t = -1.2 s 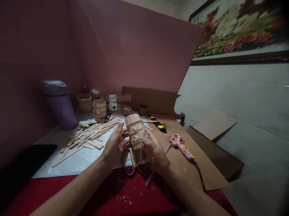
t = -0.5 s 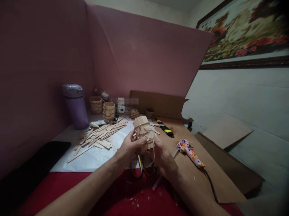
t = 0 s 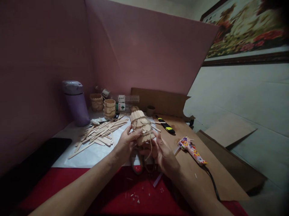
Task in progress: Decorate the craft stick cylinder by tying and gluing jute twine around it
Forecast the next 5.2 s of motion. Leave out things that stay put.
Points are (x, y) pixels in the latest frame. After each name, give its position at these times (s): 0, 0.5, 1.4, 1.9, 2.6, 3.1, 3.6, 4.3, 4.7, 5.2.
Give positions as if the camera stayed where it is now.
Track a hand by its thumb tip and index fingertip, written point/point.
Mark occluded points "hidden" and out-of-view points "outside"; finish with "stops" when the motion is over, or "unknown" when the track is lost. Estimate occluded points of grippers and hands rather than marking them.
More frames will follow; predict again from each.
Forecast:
craft stick cylinder wrapped with jute twine: (142, 128) (137, 125) (141, 131) (142, 132) (148, 135) (145, 133) stops
left hand: (145, 129)/(142, 124) (139, 128)/(138, 118) (137, 129)/(144, 125) (137, 129)/(147, 126) (145, 134)/(147, 131) (146, 134)/(147, 127) (147, 135)/(147, 128) (144, 135)/(145, 125) (148, 137)/(145, 125) (147, 137)/(144, 124)
right hand: (156, 133)/(147, 130) (160, 130)/(157, 134) (165, 129)/(161, 142) (161, 134)/(157, 131) (153, 148)/(146, 134) (152, 149)/(147, 134) (150, 149)/(147, 134) (148, 150)/(146, 135) (152, 147)/(146, 136) (154, 148)/(146, 137)

